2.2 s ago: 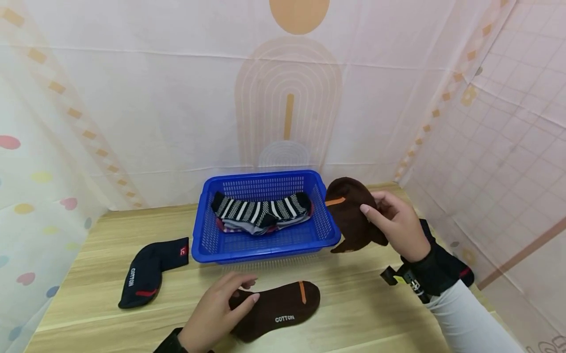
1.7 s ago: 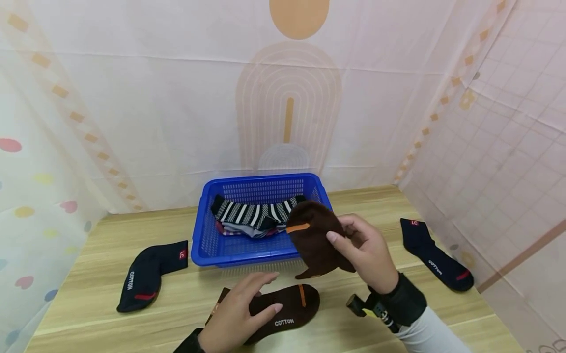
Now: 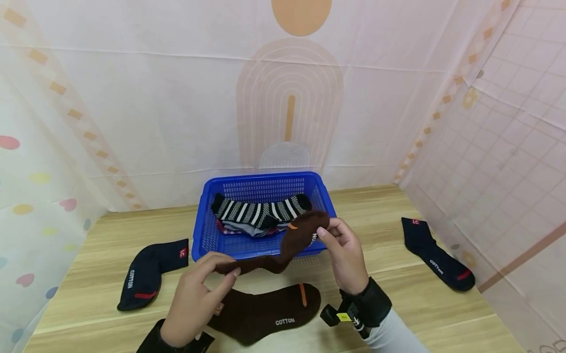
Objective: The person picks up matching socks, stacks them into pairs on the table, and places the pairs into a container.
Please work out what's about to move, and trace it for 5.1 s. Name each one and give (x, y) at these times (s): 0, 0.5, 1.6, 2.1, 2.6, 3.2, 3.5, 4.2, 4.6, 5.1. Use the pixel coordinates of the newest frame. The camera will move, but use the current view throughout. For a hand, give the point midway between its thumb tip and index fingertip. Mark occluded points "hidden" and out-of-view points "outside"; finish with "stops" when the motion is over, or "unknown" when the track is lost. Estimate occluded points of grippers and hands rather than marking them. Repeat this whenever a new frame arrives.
brown sock with orange stripe: (285, 253) (256, 268) (248, 310) (241, 311) (229, 310) (212, 299) (215, 285) (257, 303) (261, 311) (263, 310)
left hand: (228, 266) (202, 265) (238, 298) (236, 296) (211, 285) (176, 266) (171, 255) (209, 278) (215, 295) (214, 293)
right hand: (305, 227) (274, 253) (241, 297) (241, 305) (235, 308) (236, 309) (250, 282) (283, 270) (284, 280) (287, 281)

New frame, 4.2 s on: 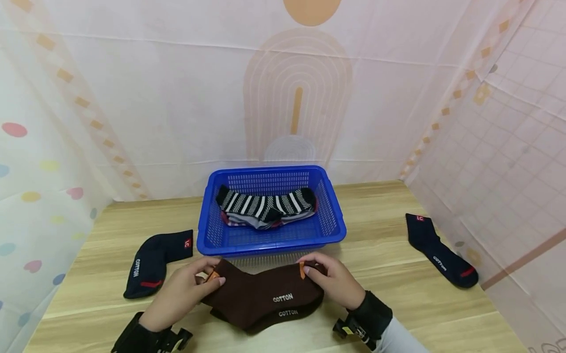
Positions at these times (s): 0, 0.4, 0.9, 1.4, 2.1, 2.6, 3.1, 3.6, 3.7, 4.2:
brown sock with orange stripe: (261, 295) (264, 303) (266, 301) (267, 300) (266, 307) (266, 309) (266, 303) (265, 285) (265, 277) (265, 235)
brown sock with orange stripe: (271, 320) hidden hidden hidden hidden hidden hidden (263, 287) (268, 264) (269, 217)
left hand: (213, 269) (220, 286) (219, 284) (219, 280) (220, 290) (218, 292) (217, 289) (213, 276) (212, 271) (213, 220)
right hand: (287, 263) (287, 273) (290, 274) (295, 275) (294, 282) (296, 282) (296, 279) (302, 267) (303, 262) (304, 217)

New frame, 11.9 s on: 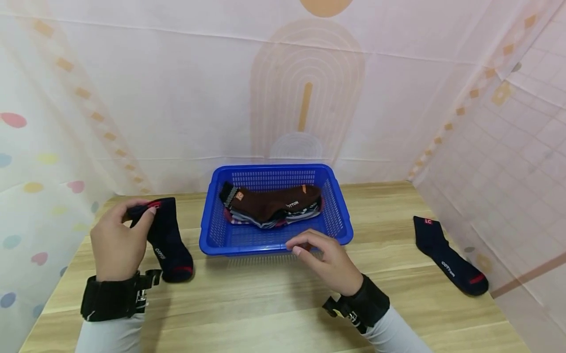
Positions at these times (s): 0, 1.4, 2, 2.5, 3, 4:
navy sock with red stripe: (165, 238) (257, 277) (266, 277) (251, 266) (237, 257) (264, 301)
left hand: (140, 205) (239, 255) (249, 259) (220, 242) (195, 230) (218, 281)
right hand: (278, 246) (255, 271) (252, 274) (254, 278) (259, 269) (285, 284)

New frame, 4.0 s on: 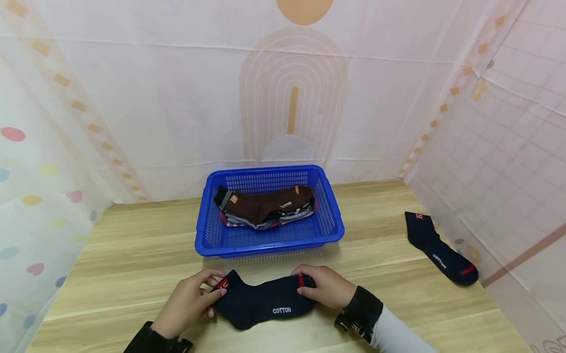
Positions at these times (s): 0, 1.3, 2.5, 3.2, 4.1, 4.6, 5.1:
navy sock with red stripe: (439, 249) (439, 249) (439, 249) (424, 233) (424, 244) (421, 251) (394, 232)
left hand: (214, 282) (232, 302) (228, 279) unknown
right hand: (280, 282) (274, 295) (356, 244) (400, 238) (407, 239) (405, 228) (388, 221)

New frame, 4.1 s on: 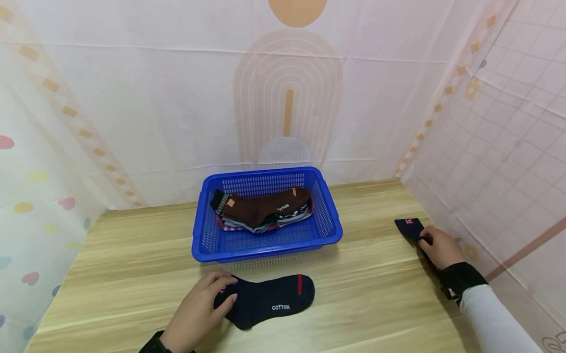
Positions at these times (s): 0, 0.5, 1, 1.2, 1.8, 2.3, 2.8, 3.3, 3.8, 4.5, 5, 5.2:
navy sock with red stripe: (423, 243) (420, 251) (392, 232) (379, 236) (320, 253) (277, 280) (255, 291) (257, 298) (262, 299) (244, 290) (225, 280) (216, 276)
left hand: (225, 286) (226, 286) (234, 285) (241, 281) (250, 269) (245, 262) (243, 264) (250, 273) (256, 286) (221, 262) (188, 244) (175, 240)
right hand: (405, 239) (403, 228) (386, 221) (373, 220) (310, 242) (270, 276) (250, 305) (259, 277) (248, 294) (246, 300) (252, 296) (250, 292)

